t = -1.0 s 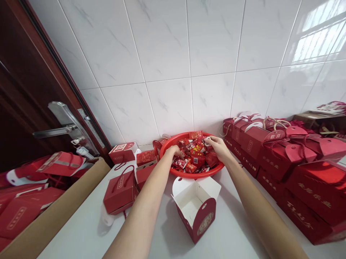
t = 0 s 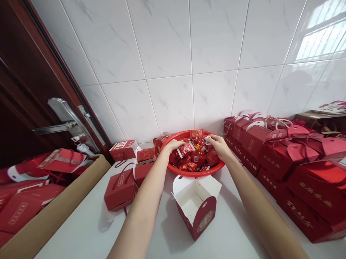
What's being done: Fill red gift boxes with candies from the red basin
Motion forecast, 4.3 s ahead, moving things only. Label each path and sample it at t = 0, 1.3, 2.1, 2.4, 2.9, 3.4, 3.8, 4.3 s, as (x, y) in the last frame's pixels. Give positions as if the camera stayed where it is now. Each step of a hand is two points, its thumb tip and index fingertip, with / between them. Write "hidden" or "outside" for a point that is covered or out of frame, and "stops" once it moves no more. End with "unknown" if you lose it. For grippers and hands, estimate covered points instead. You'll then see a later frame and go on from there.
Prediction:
left hand: (187, 145)/(184, 147) (185, 140)/(183, 141) (184, 138)/(183, 137) (186, 139)/(185, 137) (199, 160)/(194, 157) (193, 156)/(196, 145) (186, 148)/(192, 143) (188, 165)/(188, 164)

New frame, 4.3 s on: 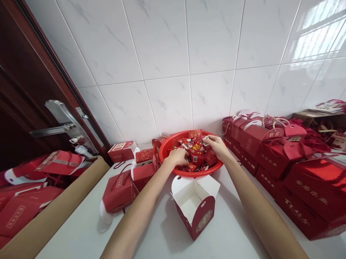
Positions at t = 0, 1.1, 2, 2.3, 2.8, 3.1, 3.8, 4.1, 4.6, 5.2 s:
handful of wrapped candies: (206, 141) (206, 141) (206, 141) (205, 141) (206, 142) (206, 142) (202, 145) (198, 160) (194, 176) (190, 211)
left hand: (187, 165)/(187, 164) (187, 155)/(191, 153) (189, 172)/(189, 172) (190, 174)/(190, 175) (195, 163)/(195, 161) (196, 156)/(194, 153) (198, 151)/(196, 149) (193, 178)/(187, 176) (177, 198)/(173, 193) (179, 219)/(181, 189)
right hand: (201, 139)/(203, 142) (201, 139)/(203, 141) (201, 138)/(202, 141) (201, 139)/(202, 141) (201, 139)/(202, 141) (201, 139)/(203, 142) (197, 144)/(201, 145) (195, 164)/(199, 164) (187, 178)/(190, 183) (207, 191)/(213, 182)

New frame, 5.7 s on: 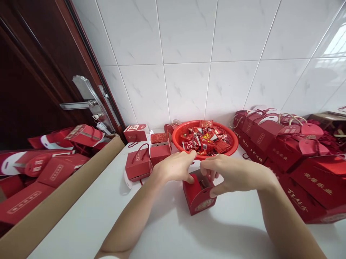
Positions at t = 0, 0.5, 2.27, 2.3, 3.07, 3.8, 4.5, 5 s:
dark red gift box with round gold emblem: (201, 194) (202, 192) outside outside hidden hidden hidden hidden
red gift box with cord handles and cartoon label: (160, 153) (160, 153) hidden hidden hidden (161, 157) (219, 183) (217, 179)
left hand: (192, 181)/(191, 167) (193, 184)/(192, 184) (186, 163)/(187, 153) (186, 163)/(187, 154) (187, 158)/(186, 149) (160, 153)/(164, 146) (202, 174)/(208, 184) outside
right hand: (212, 194)/(210, 183) (209, 187)/(213, 181) (341, 121)/outside (336, 125)/outside (307, 110)/(314, 106) (193, 234)/(194, 238) (223, 180)/(215, 174) (221, 186)/(222, 181)

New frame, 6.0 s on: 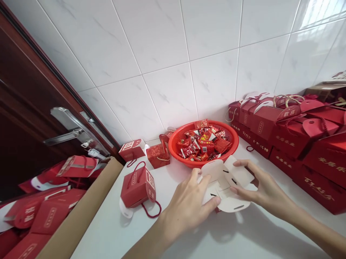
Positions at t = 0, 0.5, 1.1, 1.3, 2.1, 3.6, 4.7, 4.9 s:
left hand: (217, 196)/(213, 185) (208, 185)/(208, 171) (204, 166)/(205, 162) (205, 164)/(206, 161) (204, 138)/(202, 132) (203, 151)/(209, 149) (212, 158)/(206, 154) (203, 152)/(202, 148)
right hand: (231, 183)/(233, 168) (233, 169)/(234, 171) (242, 162)/(240, 163) (244, 159)/(242, 160) (203, 142)/(204, 138) (208, 143)/(208, 144) (211, 136)/(211, 137) (209, 136)/(211, 137)

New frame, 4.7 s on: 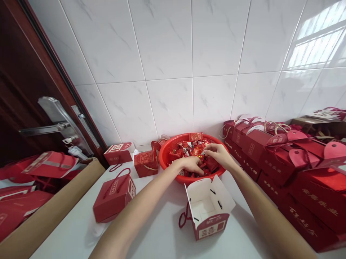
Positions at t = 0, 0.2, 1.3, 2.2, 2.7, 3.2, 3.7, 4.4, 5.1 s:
handful of red and white wrapped candies: (204, 153) (204, 154) (203, 152) (206, 147) (205, 149) (212, 143) stops
left hand: (202, 175)/(196, 170) (194, 167)/(193, 163) (199, 151)/(197, 144) (196, 154)/(196, 142) (199, 157)/(199, 152) (208, 175)/(204, 177) (207, 175)/(210, 172) (211, 174)/(208, 177) (207, 167)/(208, 165)
right hand: (204, 152)/(204, 152) (202, 151)/(204, 152) (200, 154)/(204, 152) (205, 148)/(204, 144) (203, 148)/(203, 145) (208, 142)/(210, 142) (209, 142)/(211, 143) stops

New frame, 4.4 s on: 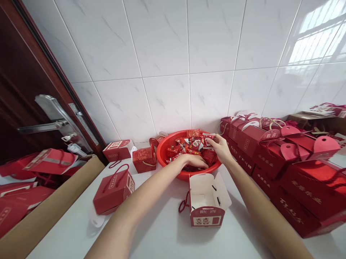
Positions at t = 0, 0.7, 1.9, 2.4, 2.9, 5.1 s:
left hand: (207, 169)/(204, 172) (203, 162)/(204, 160) (200, 147)/(200, 143) (197, 153)/(201, 143) (197, 149)/(199, 139) unknown

